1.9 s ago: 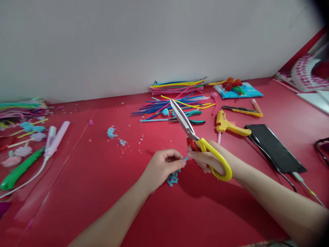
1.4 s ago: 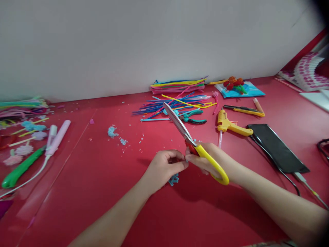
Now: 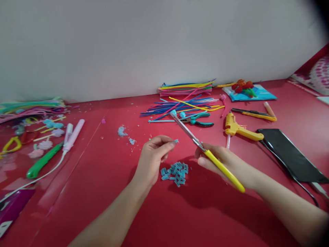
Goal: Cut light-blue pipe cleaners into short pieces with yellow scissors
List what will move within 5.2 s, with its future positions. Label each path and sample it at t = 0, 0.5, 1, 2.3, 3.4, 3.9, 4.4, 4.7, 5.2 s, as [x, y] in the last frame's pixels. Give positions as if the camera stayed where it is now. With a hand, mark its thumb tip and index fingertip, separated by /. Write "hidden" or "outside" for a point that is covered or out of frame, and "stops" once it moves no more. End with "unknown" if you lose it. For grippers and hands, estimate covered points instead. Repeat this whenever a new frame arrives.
yellow-handled scissors: [200, 146] [196, 157] [194, 156] [202, 142] [205, 133] [202, 136] [201, 139] stops
short light-blue pipe cleaner piece: [176, 141] [168, 137] [167, 137] [194, 156] hidden hidden hidden hidden hidden
left hand: [175, 145]/[174, 145] [167, 141]/[166, 143] [165, 141]/[165, 143] [188, 155]/[190, 161] [168, 134]/[164, 119] [160, 141]/[163, 130] [156, 141]/[159, 127] [169, 150]/[166, 132] [179, 161]/[183, 159]
right hand: [197, 164]/[202, 164] [192, 171]/[204, 176] [191, 171]/[201, 175] [199, 153]/[202, 156] [212, 143]/[216, 145] [207, 145]/[211, 146] [207, 149]/[211, 148] stops

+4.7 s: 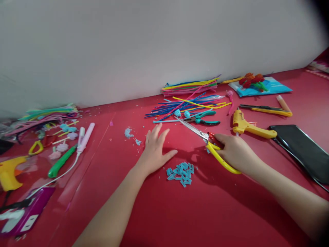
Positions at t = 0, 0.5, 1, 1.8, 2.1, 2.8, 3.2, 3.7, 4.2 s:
yellow-handled scissors: [206, 138] [205, 138] [204, 142] [200, 145] [196, 157] [207, 143] stops
left hand: [174, 151]/[170, 132] [184, 161]/[188, 159] [193, 167]/[196, 165] [195, 168]/[196, 170] [196, 165]/[193, 161] [175, 154]/[178, 152] [172, 151]/[170, 136] [167, 169]/[167, 142] [179, 157]/[175, 131]
right hand: [212, 148]/[218, 149] [212, 148]/[215, 148] [212, 151]/[214, 150] [207, 158]/[211, 158] [199, 167]/[203, 168] [205, 157]/[208, 159] stops

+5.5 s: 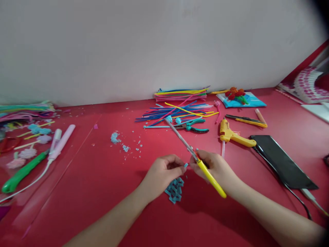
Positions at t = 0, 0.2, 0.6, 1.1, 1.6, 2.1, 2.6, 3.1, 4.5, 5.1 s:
yellow-handled scissors: [194, 156] [197, 153] [195, 158] [193, 158] [189, 162] [188, 163] [187, 163] [187, 164] [195, 158] [187, 161]
short light-blue pipe cleaner piece: [186, 165] [186, 163] [186, 169] [177, 159] [158, 146] [157, 145] [156, 145] [156, 144] [185, 169] [156, 145]
left hand: [186, 169]/[186, 171] [185, 167]/[184, 168] [187, 172]/[185, 174] [179, 164]/[176, 165] [161, 152]/[160, 150] [159, 152]/[159, 150] [158, 151]/[159, 151] [158, 151]/[159, 149] [187, 173]/[185, 175] [158, 151]/[159, 150]
right hand: [194, 167]/[197, 169] [194, 168]/[194, 168] [190, 169]/[191, 171] [190, 171]/[198, 171] [191, 174]/[199, 172] [191, 174]/[198, 171] [190, 174]/[199, 173] [190, 175]/[199, 173] [189, 171]/[194, 173] [189, 172]/[196, 168]

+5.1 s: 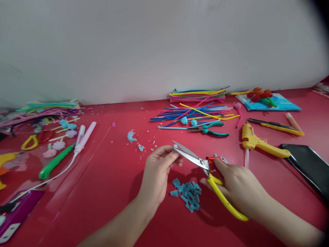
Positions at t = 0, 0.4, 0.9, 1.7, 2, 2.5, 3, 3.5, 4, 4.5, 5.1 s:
yellow-handled scissors: [205, 165] [204, 166] [205, 164] [204, 166] [204, 166] [205, 166] [220, 152] [216, 160] [205, 165] stops
short light-blue pipe cleaner piece: [176, 147] [174, 145] [175, 145] [172, 145] [173, 145] [173, 145] [204, 169] [207, 175] [177, 147] [175, 146] [175, 145]
left hand: [177, 153]/[178, 152] [176, 153]/[177, 153] [176, 152]/[176, 153] [174, 152]/[175, 151] [174, 152]/[175, 152] [175, 151]/[175, 151] [205, 173]/[207, 178] [209, 180]/[208, 182] [179, 154]/[180, 154] [176, 153]/[178, 153] [177, 152]/[178, 152]
right hand: [208, 178]/[216, 174] [208, 178]/[216, 175] [209, 175]/[218, 172] [207, 178]/[218, 178] [207, 179]/[218, 179] [207, 179]/[218, 180] [208, 168]/[208, 173] [211, 176]/[215, 179] [208, 179]/[215, 174] [210, 179]/[216, 175] [208, 179]/[218, 179]

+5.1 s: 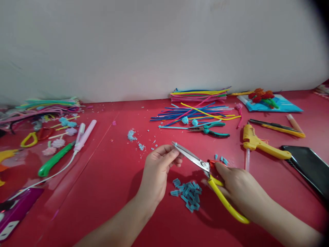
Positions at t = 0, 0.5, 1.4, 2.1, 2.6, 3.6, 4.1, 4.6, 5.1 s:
yellow-handled scissors: [206, 167] [208, 161] [211, 163] [206, 167] [206, 167] [222, 158] [213, 163] [226, 144] [228, 146]
short light-blue pipe cleaner piece: [176, 145] [181, 149] [194, 159] [176, 146] [175, 145] [194, 160] [205, 178] [224, 158] [222, 164]
left hand: [178, 152]/[180, 152] [183, 154]/[184, 154] [196, 164]/[195, 164] [177, 152]/[178, 152] [177, 153]/[178, 152] [196, 165]/[194, 164] [207, 175]/[209, 183] [174, 153]/[169, 163] [186, 168]/[191, 166]
right hand: [209, 180]/[218, 179] [209, 176]/[216, 175] [208, 181]/[220, 179] [209, 181]/[217, 178] [210, 180]/[217, 177] [211, 169]/[214, 174] [210, 181]/[213, 183] [232, 159]/[233, 163] [229, 159]/[234, 163]

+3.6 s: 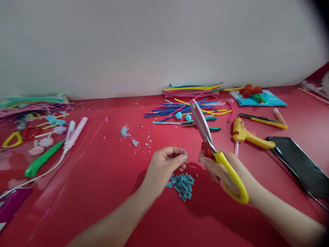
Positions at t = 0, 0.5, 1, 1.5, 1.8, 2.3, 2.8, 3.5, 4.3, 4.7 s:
yellow-handled scissors: [212, 149] [203, 154] [217, 137] [218, 139] [209, 144] [201, 158] [201, 159] [200, 155] [198, 160] [197, 160]
short light-blue pipe cleaner piece: [185, 153] [196, 169] [215, 150] [212, 155] hidden hidden hidden hidden hidden hidden
short light-blue pipe cleaner piece: hidden hidden hidden hidden hidden [195, 173] [197, 173] [180, 149] [168, 141] [168, 141]
left hand: [187, 157]/[186, 156] [197, 165]/[199, 173] [167, 147]/[161, 157] [178, 161]/[183, 159] [185, 173]/[192, 178] [188, 174]/[192, 177] [193, 175]/[195, 177] [182, 154]/[181, 152] [170, 147]/[172, 147] [170, 147]/[171, 146]
right hand: [201, 160]/[204, 165] [201, 171]/[203, 173] [221, 151]/[223, 154] [219, 150]/[224, 155] [215, 156]/[222, 159] [205, 173]/[206, 174] [201, 175]/[206, 175] [201, 170]/[210, 169] [201, 172]/[208, 168] [201, 173]/[209, 170]

